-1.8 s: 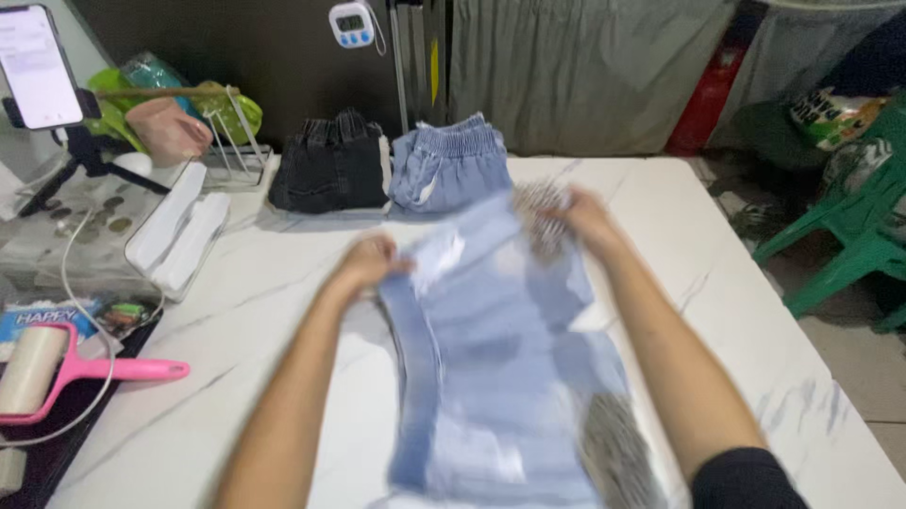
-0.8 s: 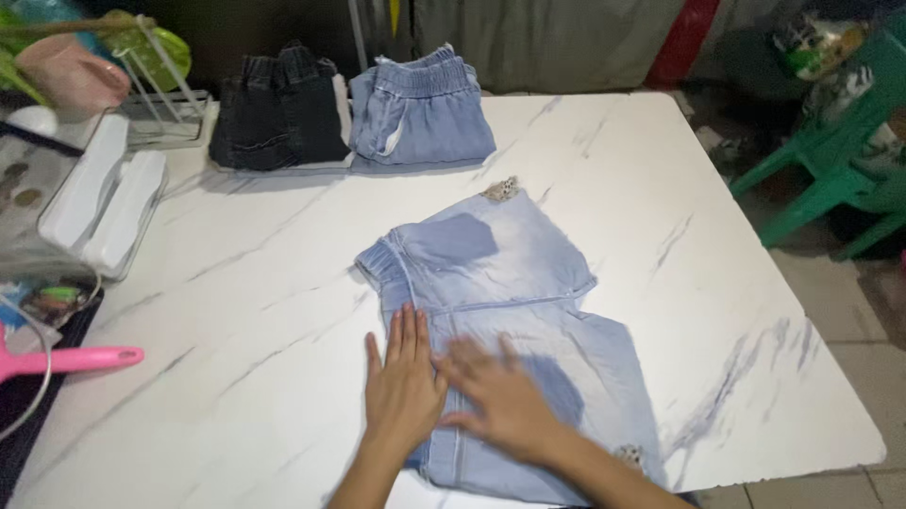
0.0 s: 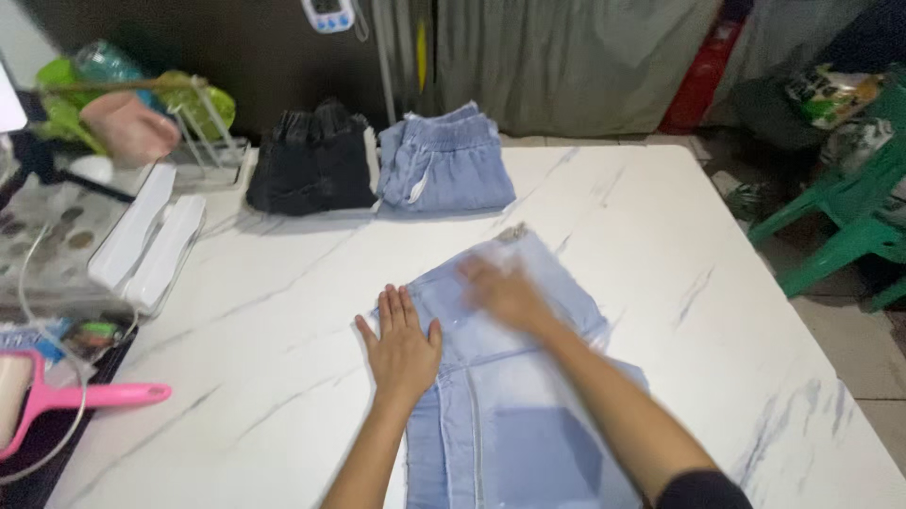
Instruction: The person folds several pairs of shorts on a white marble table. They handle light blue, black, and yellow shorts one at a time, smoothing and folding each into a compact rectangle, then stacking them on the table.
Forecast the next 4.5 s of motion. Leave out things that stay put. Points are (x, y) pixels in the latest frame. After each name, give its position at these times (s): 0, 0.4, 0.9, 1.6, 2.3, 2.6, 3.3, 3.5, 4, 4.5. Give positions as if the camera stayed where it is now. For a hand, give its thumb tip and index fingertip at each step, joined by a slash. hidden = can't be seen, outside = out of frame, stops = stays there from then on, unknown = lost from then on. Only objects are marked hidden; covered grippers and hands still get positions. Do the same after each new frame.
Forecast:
light blue denim shorts with star patches: (510, 368) (504, 364) (509, 370) (525, 345) (489, 383) (539, 368) (474, 473) (519, 348) (566, 374) (609, 214)
left hand: (436, 323)/(400, 290) (435, 323)/(399, 289) (420, 335)/(385, 307) (453, 411)/(455, 362) (431, 350)/(469, 347) (406, 349)/(444, 340) (434, 389)/(465, 375) (488, 389)/(454, 357) (400, 325)/(408, 300) (408, 163)/(411, 121)
right hand: (474, 294)/(468, 265) (481, 271)/(482, 250) (556, 390)/(537, 365) (539, 422)/(524, 393) (585, 384)/(584, 366) (627, 405)/(632, 372) (576, 405)/(563, 364) (614, 404)/(602, 378) (721, 286)/(702, 269) (818, 208)/(819, 196)

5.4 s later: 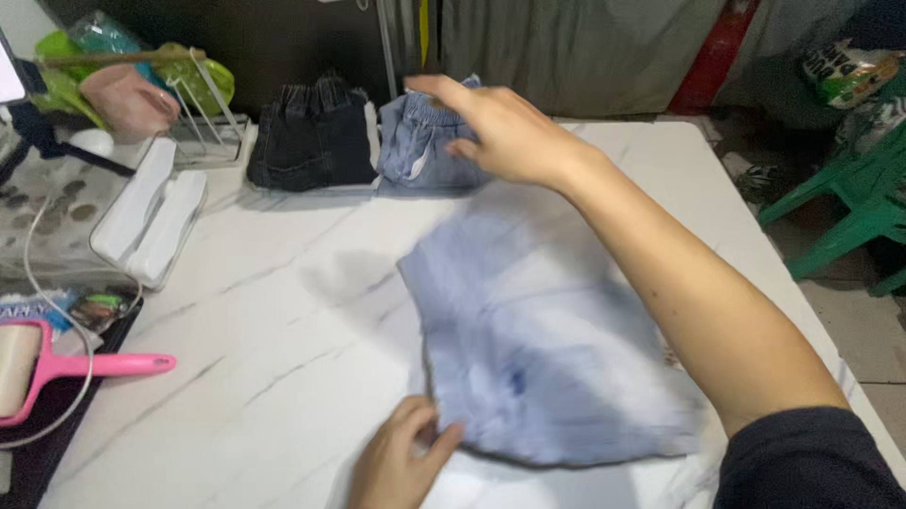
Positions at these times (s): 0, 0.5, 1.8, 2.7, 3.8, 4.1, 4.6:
light blue denim shorts with star patches: (545, 339) (520, 331) (503, 333) (498, 312) (497, 317) (467, 329) (460, 322)
left hand: (466, 415)/(451, 397) (490, 388)/(461, 332) (447, 388)/(433, 328) (386, 295)/(376, 282) (480, 334)/(450, 275) (462, 340)/(443, 277) (542, 354)/(534, 353)
right hand: (456, 146)/(425, 77) (503, 257)/(497, 223) (614, 382)/(628, 327) (547, 228)/(554, 226) (503, 355)/(499, 304) (566, 415)/(566, 376) (599, 371)/(600, 358)

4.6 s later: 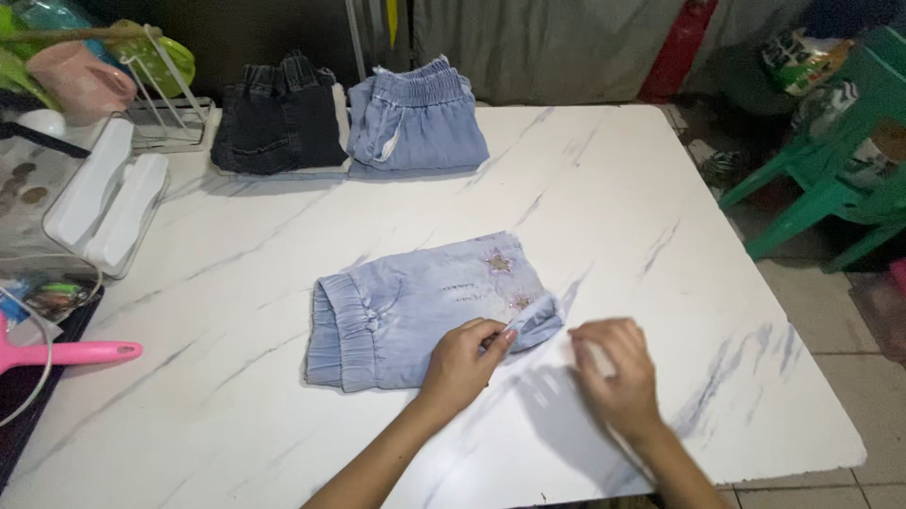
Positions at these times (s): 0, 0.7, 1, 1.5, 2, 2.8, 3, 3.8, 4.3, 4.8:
light blue denim shorts with star patches: (432, 314) (437, 313) (446, 326) (443, 327) (429, 313) (433, 328) (431, 333) (424, 379) (399, 360) (393, 355)
left hand: (512, 337)/(506, 338) (521, 406)/(518, 340) (368, 274)/(339, 255) (354, 290)/(342, 277) (459, 333)/(444, 292) (509, 388)/(500, 380) (495, 375)/(489, 368) (420, 456)/(426, 437) (325, 377)/(325, 372) (322, 326)/(320, 330)
right hand: (566, 349)/(567, 337) (543, 393)/(540, 372) (566, 278)/(561, 267) (519, 260)/(528, 253) (475, 292)/(472, 267) (545, 394)/(542, 368) (540, 368)/(538, 352) (559, 377)/(512, 328) (464, 382)/(456, 353) (457, 320)/(465, 291)

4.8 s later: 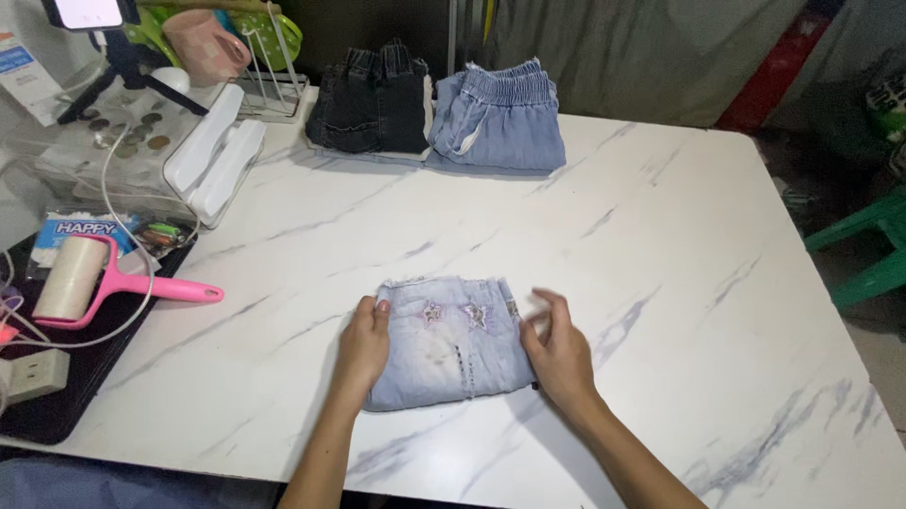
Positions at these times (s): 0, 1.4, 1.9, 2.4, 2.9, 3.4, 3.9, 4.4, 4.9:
light blue denim shorts with star patches: (447, 342) (481, 347) (417, 376) (449, 328) (514, 78) (505, 92) (507, 77) (516, 101) (516, 101)
left hand: (383, 303)/(379, 307) (455, 316)/(427, 269) (342, 278)/(391, 293) (432, 317)/(413, 246) (489, 59)/(484, 10) (503, 109)/(490, 69) (482, 103)/(498, 71) (489, 176)/(500, 130) (686, 498)/(698, 412)
right hand: (516, 318)/(527, 292) (494, 310)/(515, 269) (408, 338)/(396, 305) (487, 309)/(508, 294) (539, 84)/(556, 83) (502, 97)/(513, 61) (545, 113)/(526, 83) (545, 197)/(526, 150) (838, 501)/(852, 482)

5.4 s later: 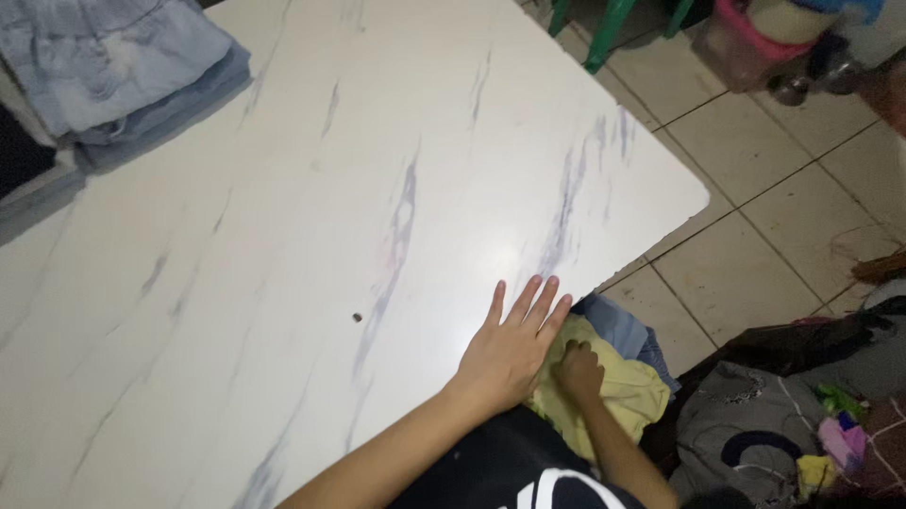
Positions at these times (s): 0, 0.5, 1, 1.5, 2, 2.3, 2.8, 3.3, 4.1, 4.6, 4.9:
yellow shorts: (602, 389) (732, 436) (336, 69) (208, 285) (111, 290) (156, 314) (299, 253) (274, 322) (296, 324) (301, 318) (292, 317)
left hand: (533, 368)/(562, 303) (616, 360)/(644, 322) (83, 308)/(115, 267) outside/(10, 192) outside outside (270, 424)/(273, 436) (238, 396)/(231, 368) (303, 329)/(258, 292) (314, 329)/(261, 292) (313, 330)/(259, 292)
right hand: (559, 366)/(573, 347) (798, 348)/(762, 331) (578, 209)/(556, 211) (545, 77)/outside (345, 305)/(347, 231) (505, 30)/(509, 3) outside (433, 281)/(431, 254) (421, 257)/(407, 228) (405, 238)/(395, 222) (409, 199)/(405, 190)

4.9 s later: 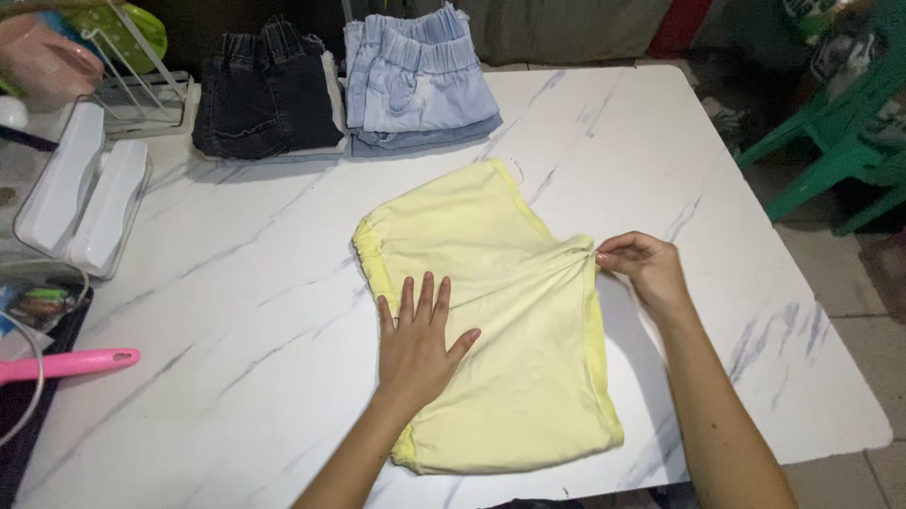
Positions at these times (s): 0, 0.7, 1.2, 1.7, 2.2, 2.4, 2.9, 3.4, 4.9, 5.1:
yellow shorts: (488, 318) (473, 323) (467, 322) (482, 314) (473, 326) (476, 325) (476, 369) (506, 345) (491, 329) (490, 323)
left hand: (478, 334)/(443, 282) (476, 300)/(450, 267) (545, 224)/(538, 228) (529, 208)/(528, 202) (445, 362)/(408, 305) (444, 362)/(404, 310) (439, 397)/(413, 328) (411, 273)/(385, 236) (462, 403)/(452, 358) (473, 351)/(449, 296)
right hand: (600, 256)/(600, 247) (620, 260)/(603, 262) (577, 285)/(574, 291) (600, 268)/(602, 264) (454, 359)/(463, 306) (592, 299)/(633, 271) (612, 406)/(613, 384) (496, 256)/(506, 227) (671, 384)/(656, 333) (477, 348)/(477, 302)

